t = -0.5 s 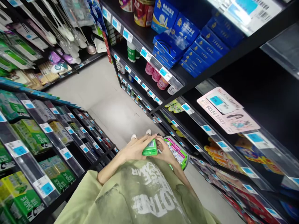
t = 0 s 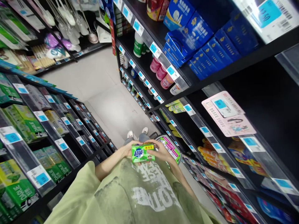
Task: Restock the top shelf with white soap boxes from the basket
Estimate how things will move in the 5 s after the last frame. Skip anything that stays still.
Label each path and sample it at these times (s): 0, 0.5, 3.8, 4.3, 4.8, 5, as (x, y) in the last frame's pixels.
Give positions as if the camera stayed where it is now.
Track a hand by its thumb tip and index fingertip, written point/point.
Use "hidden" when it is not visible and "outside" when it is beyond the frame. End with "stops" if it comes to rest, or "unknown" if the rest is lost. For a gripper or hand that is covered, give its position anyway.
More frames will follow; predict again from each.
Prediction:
green soap pack with blue logo: (143, 153) (150, 153) (165, 157) stops
right hand: (147, 152)/(146, 142) (152, 156)/(152, 144) (171, 194)/(168, 187) (162, 192)/(162, 190) (168, 172)/(169, 171) (172, 165)/(173, 165)

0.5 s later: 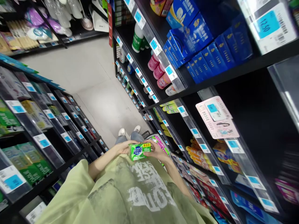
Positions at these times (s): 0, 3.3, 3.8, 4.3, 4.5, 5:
green soap pack with blue logo: (141, 151) (155, 155) stops
right hand: (144, 155)/(144, 143) (158, 190)/(156, 184) (150, 189)/(150, 187) (157, 170)/(157, 169) (161, 163)/(162, 162) (163, 149)/(165, 151)

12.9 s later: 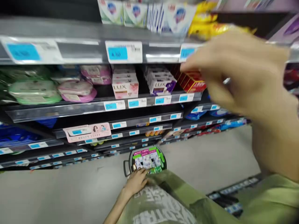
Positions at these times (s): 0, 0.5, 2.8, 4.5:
green soap pack with blue logo: hidden (155, 165) (146, 165) (145, 168)
left hand: (148, 179)/(151, 174) (138, 179)/(140, 177) (147, 165)/(145, 163) (146, 169)/(144, 166)
right hand: (205, 73)/(177, 70) (162, 187)/(160, 185) (165, 159)/(167, 158) (172, 157)/(171, 157)

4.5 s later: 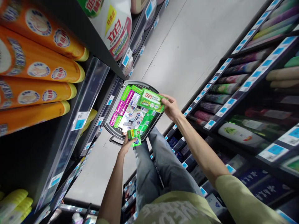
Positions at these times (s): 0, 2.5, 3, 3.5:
green soap pack with blue logo: (134, 137) hidden hidden (149, 182)

